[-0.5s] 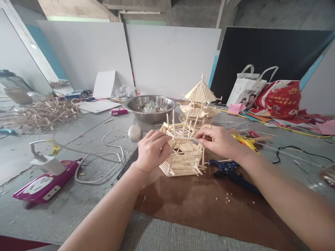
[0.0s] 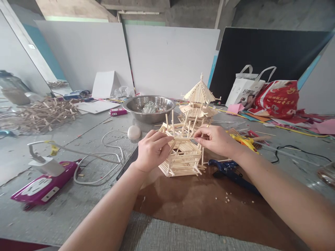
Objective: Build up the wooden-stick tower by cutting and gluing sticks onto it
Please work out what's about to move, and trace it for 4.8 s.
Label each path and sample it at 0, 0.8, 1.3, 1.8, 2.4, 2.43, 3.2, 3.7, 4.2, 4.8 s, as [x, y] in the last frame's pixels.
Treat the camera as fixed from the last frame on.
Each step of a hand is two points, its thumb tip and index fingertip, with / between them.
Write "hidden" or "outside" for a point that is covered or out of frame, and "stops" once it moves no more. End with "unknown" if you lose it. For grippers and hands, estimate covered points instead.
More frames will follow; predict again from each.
blue-handled cutters: [232, 174] [232, 174] [232, 174] [232, 174] [232, 174] [232, 174] [232, 174] [232, 174] [239, 173] [237, 157]
thin wooden stick: [184, 138] [182, 138] [182, 138] [182, 138] [196, 154] [197, 155] [215, 174] [226, 158] [219, 152] [205, 136]
left hand: [165, 142]/[174, 141] [166, 142]/[175, 141] [165, 142]/[174, 142] [165, 140]/[174, 135] [219, 179]/[216, 176] [220, 179]/[216, 178] [211, 176]/[210, 181] [207, 167]/[205, 174] [203, 162]/[203, 171] [200, 155]/[201, 161]
right hand: [197, 139]/[195, 140] [191, 139]/[192, 140] [190, 139]/[192, 141] [196, 139]/[197, 141] [225, 174]/[222, 176] [225, 175]/[223, 177] [221, 176]/[219, 174] [248, 153]/[245, 153] [243, 188]/[231, 158] [238, 167]/[231, 153]

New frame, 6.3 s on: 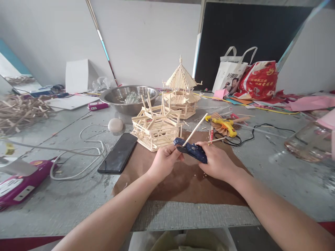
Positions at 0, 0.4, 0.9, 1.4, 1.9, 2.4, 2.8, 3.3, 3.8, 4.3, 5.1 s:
blue-handled cutters: [195, 151] [194, 151] [194, 152] [194, 152] [194, 151] [202, 154] [220, 154] [218, 154] [215, 152] [209, 139] [208, 137]
thin wooden stick: [195, 130] [194, 130] [195, 130] [196, 130] [195, 130] [195, 132] [195, 143] [196, 144] [194, 142] [194, 142] [190, 144]
left hand: [185, 147]/[183, 160] [183, 147]/[183, 160] [183, 148]/[183, 160] [183, 149]/[182, 160] [183, 150]/[182, 160] [185, 150]/[186, 154] [182, 154]/[185, 152] [182, 153]/[184, 152] [182, 154]/[184, 152] [182, 155]/[185, 153] [183, 157]/[186, 157]
right hand: [203, 161]/[195, 146] [204, 162]/[195, 147] [203, 162]/[195, 149] [201, 161]/[196, 153] [202, 161]/[200, 157] [202, 161]/[203, 160] [205, 153]/[211, 158] [204, 136]/[210, 156] [204, 136]/[209, 155] [203, 133]/[211, 140] [196, 145]/[194, 146]

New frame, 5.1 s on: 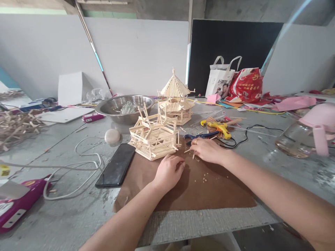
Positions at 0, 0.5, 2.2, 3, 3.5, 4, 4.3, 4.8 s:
yellow hot glue gun: [218, 128] [218, 128] hidden [182, 125] [175, 128] stops
thin wooden stick: [188, 150] [185, 153] [135, 111] [132, 111] stops
left hand: [183, 164]/[185, 164] [182, 162]/[184, 157] [134, 107]/[135, 112] [129, 108]/[129, 116] stops
right hand: [194, 151]/[192, 151] [187, 152]/[183, 150] unknown

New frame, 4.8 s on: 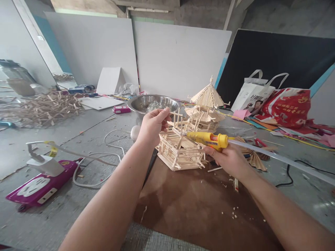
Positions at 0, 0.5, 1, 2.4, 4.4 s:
yellow hot glue gun: [210, 139] [214, 140] [218, 139] [224, 139] hidden
thin wooden stick: [175, 114] [176, 114] [177, 114] [177, 115] [183, 116]
left hand: [171, 109]/[168, 117] [172, 109]/[169, 117] [172, 109]/[169, 118] [173, 110]/[169, 117] [179, 111]/[175, 118]
right hand: [205, 147]/[206, 155] [208, 148]/[209, 156] [211, 147]/[215, 157] [218, 146]/[222, 157] unknown

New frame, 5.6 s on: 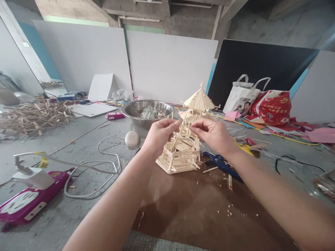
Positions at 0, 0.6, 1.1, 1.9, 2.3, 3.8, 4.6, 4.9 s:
thin wooden stick: [185, 125] [186, 128] [180, 133] [180, 137] [181, 137] [183, 136] stops
left hand: [181, 122]/[180, 129] [182, 125]/[180, 131] [170, 129]/[174, 130] [172, 138]/[174, 143] [173, 138]/[173, 144] [178, 136]/[174, 143] [177, 134]/[173, 142] [171, 127]/[172, 131]
right hand: [190, 129]/[190, 129] [192, 128]/[191, 131] [190, 135]/[188, 138] [188, 137]/[187, 138] [188, 137]/[186, 139] [189, 136]/[188, 136] [194, 132]/[193, 133] [200, 133]/[198, 133]

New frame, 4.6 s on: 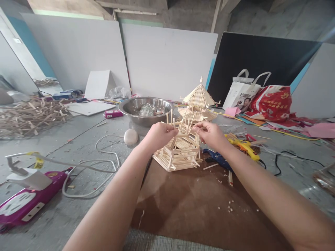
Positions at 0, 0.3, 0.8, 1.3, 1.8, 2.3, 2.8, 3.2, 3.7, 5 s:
hexagonal wooden-stick tower section: [176, 148] [176, 148] [177, 147] [178, 149] [181, 155] [179, 155] [183, 152] stops
thin wooden stick: hidden hidden hidden hidden hidden hidden [234, 157] [232, 156] [234, 157] [203, 139]
left hand: [176, 131]/[173, 140] [170, 124]/[171, 129] [167, 132]/[171, 133] [165, 132]/[170, 130] [166, 132]/[172, 131] [161, 129]/[166, 128] [186, 130]/[194, 126] [218, 196]/[225, 195] [213, 191]/[221, 192] [210, 177]/[209, 157]
right hand: [193, 129]/[193, 130] [199, 130]/[198, 131] [199, 134]/[196, 130] [201, 134]/[200, 134] [207, 147]/[207, 148] [219, 159]/[216, 162] [243, 154]/[237, 151] [233, 157]/[231, 159] [240, 157]/[237, 159] [209, 138]/[209, 140]

